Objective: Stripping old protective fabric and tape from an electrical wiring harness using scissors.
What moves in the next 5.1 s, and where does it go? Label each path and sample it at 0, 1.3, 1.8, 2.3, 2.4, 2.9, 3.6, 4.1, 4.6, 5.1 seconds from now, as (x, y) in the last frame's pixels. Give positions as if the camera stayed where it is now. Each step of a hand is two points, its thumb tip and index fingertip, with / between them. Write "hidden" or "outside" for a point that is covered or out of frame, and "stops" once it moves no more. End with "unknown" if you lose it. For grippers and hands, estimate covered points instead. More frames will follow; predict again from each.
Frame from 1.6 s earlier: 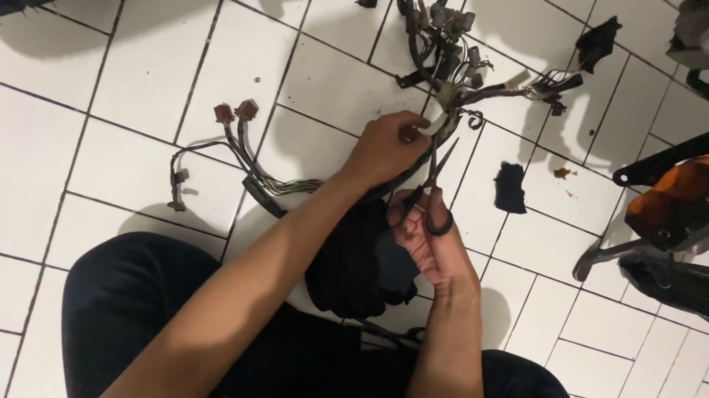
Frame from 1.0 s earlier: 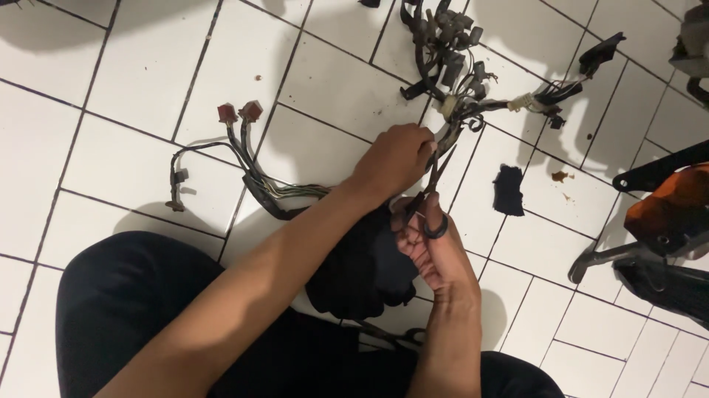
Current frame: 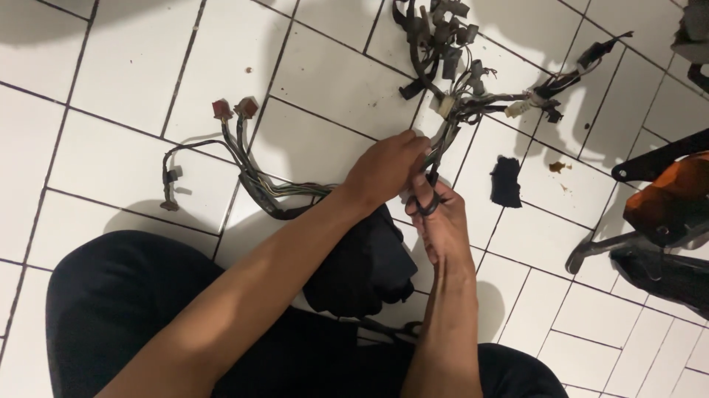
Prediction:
wiring harness with connectors: (443, 133) (438, 135) (442, 141) (439, 93) (445, 78) (462, 117) (437, 108) (408, 113) stops
blue-handled scissors: (430, 182) (447, 169) (480, 210) (506, 235) stops
long black protective sleeve: (281, 212) (278, 220) (286, 225) (435, 212) (436, 214) (462, 230) (517, 261) (541, 328) stops
large black cloth: (360, 265) (360, 265) (360, 265) (360, 265) (360, 265) (360, 265) (360, 265) (372, 230) (489, 180) (456, 269)
left hand: (422, 160)/(426, 149) (424, 164)/(415, 158) (416, 156)/(419, 151) (427, 108)/(431, 121) (435, 87)/(433, 98) (406, 146)/(394, 120) (340, 148)/(355, 132) (338, 167)/(346, 145) (405, 133)/(429, 126) (405, 177)/(401, 145)
right hand: (416, 174)/(410, 195) (428, 180)/(433, 192) (459, 206)/(476, 204) (440, 181)/(429, 182) (462, 186)/(448, 187) (543, 203)/(538, 199) (610, 271)/(608, 270) (371, 215)/(396, 191) (474, 132)/(463, 119) (505, 174)/(514, 170)

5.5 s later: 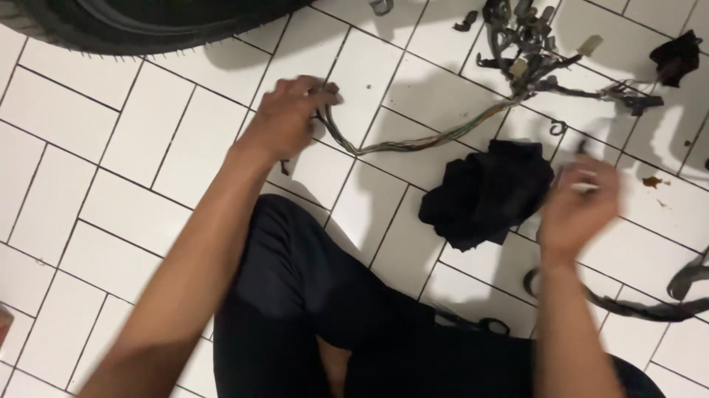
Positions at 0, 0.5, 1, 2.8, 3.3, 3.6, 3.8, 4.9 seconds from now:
wiring harness with connectors: (471, 124) (483, 126) (485, 121) (478, 117) (484, 127) (472, 125) (481, 123) (490, 112)
small black fabric scrap: (580, 151) (399, 137) (451, 137) (442, 142) (446, 142) (485, 122) (443, 140) (478, 121)
left hand: (309, 132)/(334, 100) (321, 135)/(325, 137) (324, 142)/(332, 144) (403, 155)/(401, 156) (401, 158)/(400, 161) (424, 162)/(422, 148) (425, 160)/(429, 155) (426, 155)/(432, 151)
right hand: (571, 171)/(567, 167) (402, 156)/(404, 145) (435, 148)/(434, 144) (449, 160)/(447, 158) (463, 159)/(457, 146) (494, 138)/(493, 125) (459, 162)/(452, 146) (490, 135)/(491, 130)

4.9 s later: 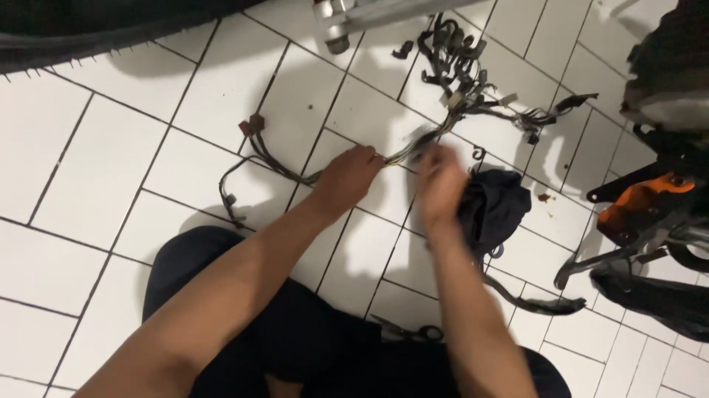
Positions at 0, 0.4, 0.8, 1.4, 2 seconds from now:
wiring harness with connectors: (432, 133) (414, 133) (414, 130) (418, 134) (414, 127)
large black cloth: (494, 210) (494, 210) (494, 210) (475, 209) (352, 250)
small black fabric scrap: (424, 142) (428, 147) (401, 191) (391, 189) (391, 189)
left hand: (373, 170)/(378, 166) (372, 154)/(377, 151) (380, 143)/(381, 139) (381, 144)/(383, 141) (375, 139)/(377, 135)
right hand: (430, 153)/(430, 148) (423, 170)/(421, 164) (402, 218)/(396, 203) (432, 199)/(472, 174) (352, 278)/(346, 241)

